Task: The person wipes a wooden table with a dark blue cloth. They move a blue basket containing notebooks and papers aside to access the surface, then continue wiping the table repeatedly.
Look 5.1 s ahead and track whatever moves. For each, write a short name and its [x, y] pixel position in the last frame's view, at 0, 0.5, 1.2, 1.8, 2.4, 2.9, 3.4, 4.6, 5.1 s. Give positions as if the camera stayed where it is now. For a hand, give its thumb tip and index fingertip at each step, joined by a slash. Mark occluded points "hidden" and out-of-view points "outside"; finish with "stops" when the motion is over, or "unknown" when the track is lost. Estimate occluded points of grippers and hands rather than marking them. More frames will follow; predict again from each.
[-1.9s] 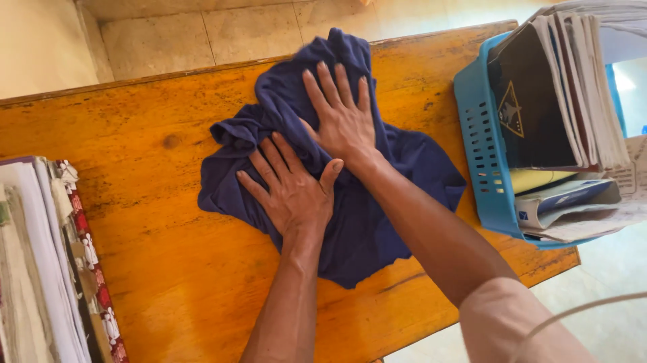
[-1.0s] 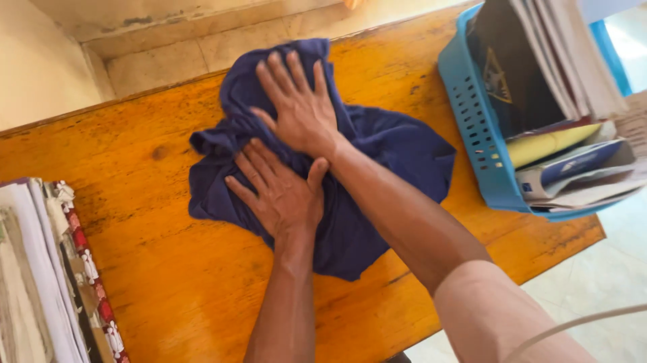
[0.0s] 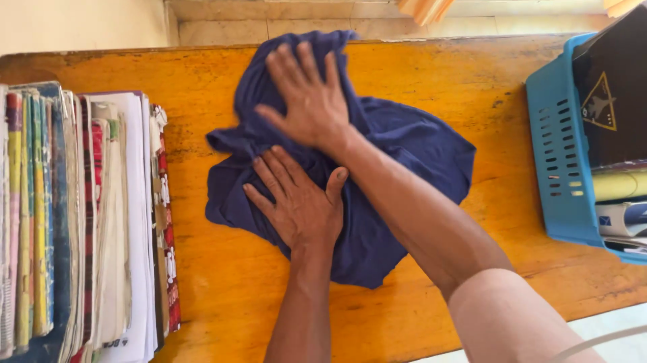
dark blue cloth: [336, 166] [299, 180] [296, 178] [289, 178] [288, 185] [289, 193] [284, 207] [291, 270] [286, 293]
left hand: [344, 167]/[274, 148] [295, 178]/[226, 167] [279, 183]/[209, 173] [277, 182]/[204, 174] [272, 188]/[197, 183] [270, 199]/[194, 192] [270, 214]/[192, 206] [293, 289]/[215, 270] [294, 316]/[220, 294]
right hand: [267, 108]/[284, 54] [231, 130]/[236, 76] [232, 113]/[230, 61] [196, 108]/[196, 57] [213, 160]/[197, 113] [217, 173]/[199, 128] [215, 188]/[194, 145] [256, 234]/[237, 180] [256, 260]/[239, 208]

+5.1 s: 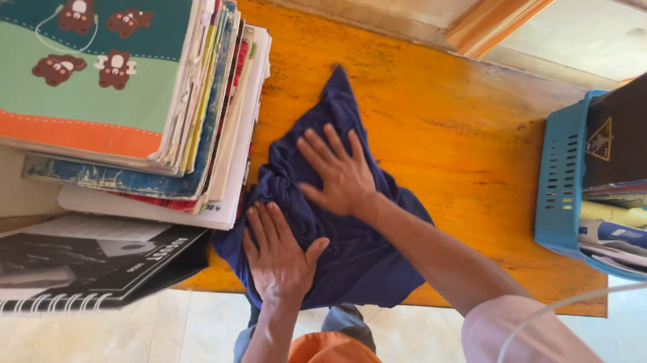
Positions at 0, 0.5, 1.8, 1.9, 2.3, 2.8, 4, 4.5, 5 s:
dark blue cloth: [323, 217] [319, 222] [320, 222] [322, 239] [325, 231] [346, 239] [446, 233] [459, 198] [467, 171]
left hand: [326, 236]/[270, 202] [320, 254]/[261, 222] [319, 263]/[257, 229] [320, 264]/[256, 231] [320, 266]/[259, 230] [324, 266]/[269, 228] [450, 249]/[418, 202] [461, 203]/[427, 162] [465, 165]/[427, 128]
right hand: [301, 186]/[300, 137] [293, 204]/[293, 155] [276, 201]/[278, 157] [294, 229]/[283, 193] [289, 206]/[295, 162] [364, 214]/[395, 184] [447, 221]/[470, 184] [465, 177]/[492, 146] [473, 127]/[505, 100]

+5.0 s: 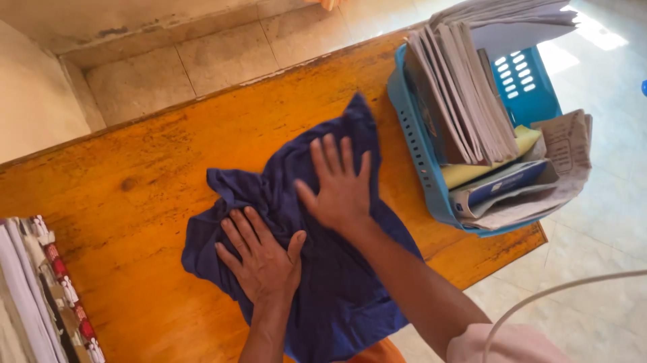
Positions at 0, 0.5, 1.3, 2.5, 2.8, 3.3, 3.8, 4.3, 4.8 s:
dark blue cloth: [308, 237] [297, 214] [292, 194] [287, 200] [284, 199] [243, 210] [185, 245] [159, 267] [168, 285]
left hand: [303, 232]/[246, 211] [295, 203]/[239, 185] [294, 186]/[232, 169] [281, 175]/[218, 161] [272, 176]/[212, 160] [215, 196]/[149, 187] [141, 236]/[69, 237] [111, 268]/[29, 273] [122, 297]/[38, 298]
right hand: [298, 184]/[317, 139] [287, 156]/[306, 114] [256, 155]/[263, 109] [244, 135]/[255, 91] [256, 125]/[273, 81] [194, 135]/[214, 91] [102, 211]/[95, 158] [84, 243]/[51, 203] [89, 248]/[69, 200]

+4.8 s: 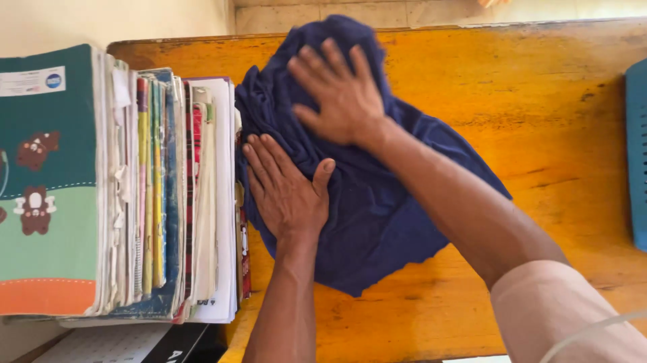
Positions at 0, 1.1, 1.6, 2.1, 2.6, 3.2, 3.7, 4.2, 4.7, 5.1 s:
dark blue cloth: [356, 166] [446, 213] [501, 254] [582, 274] [446, 279] [373, 296] [475, 200] [490, 131] [448, 99] [415, 87]
left hand: [327, 159]/[258, 137] [457, 245]/[401, 199] [496, 267]/[452, 221] [627, 337]/[588, 268] [433, 312]/[385, 276] [352, 317]/[291, 291] [484, 213]/[435, 171] [487, 116]/[437, 83] [450, 51]/[396, 23] [388, 39]/[328, 22]
right hand: [296, 112]/[294, 60] [436, 145]/[461, 97] [513, 266]/[539, 226] [625, 280]/outside [420, 297]/[449, 250] [406, 291]/[438, 247] [481, 137]/[528, 107] [525, 45]/[571, 16] [412, 32]/outside unknown

